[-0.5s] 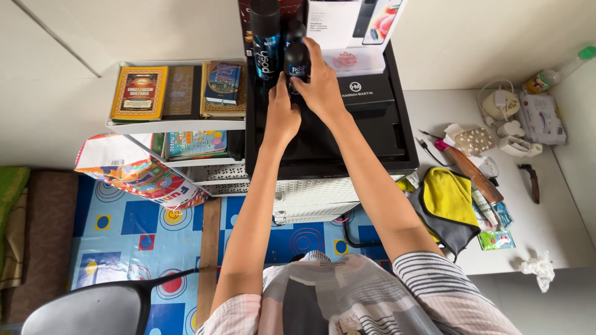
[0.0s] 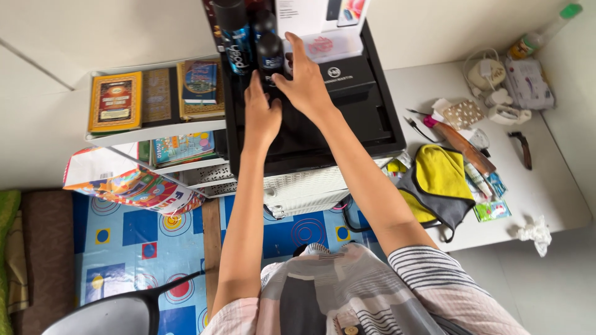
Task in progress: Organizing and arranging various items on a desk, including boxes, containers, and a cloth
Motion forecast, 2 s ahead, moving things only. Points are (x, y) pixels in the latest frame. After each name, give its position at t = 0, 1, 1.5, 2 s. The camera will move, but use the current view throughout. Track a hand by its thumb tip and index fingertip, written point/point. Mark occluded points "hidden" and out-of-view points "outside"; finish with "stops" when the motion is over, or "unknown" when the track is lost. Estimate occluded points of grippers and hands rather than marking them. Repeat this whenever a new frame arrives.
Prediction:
left hand: (275, 100)/(256, 71) (428, 207)/(427, 193) (432, 210)/(429, 191) (428, 185)/(427, 183)
right hand: (276, 76)/(284, 34) (437, 201)/(456, 186) (464, 196)/(473, 186) (485, 188)/(480, 186)

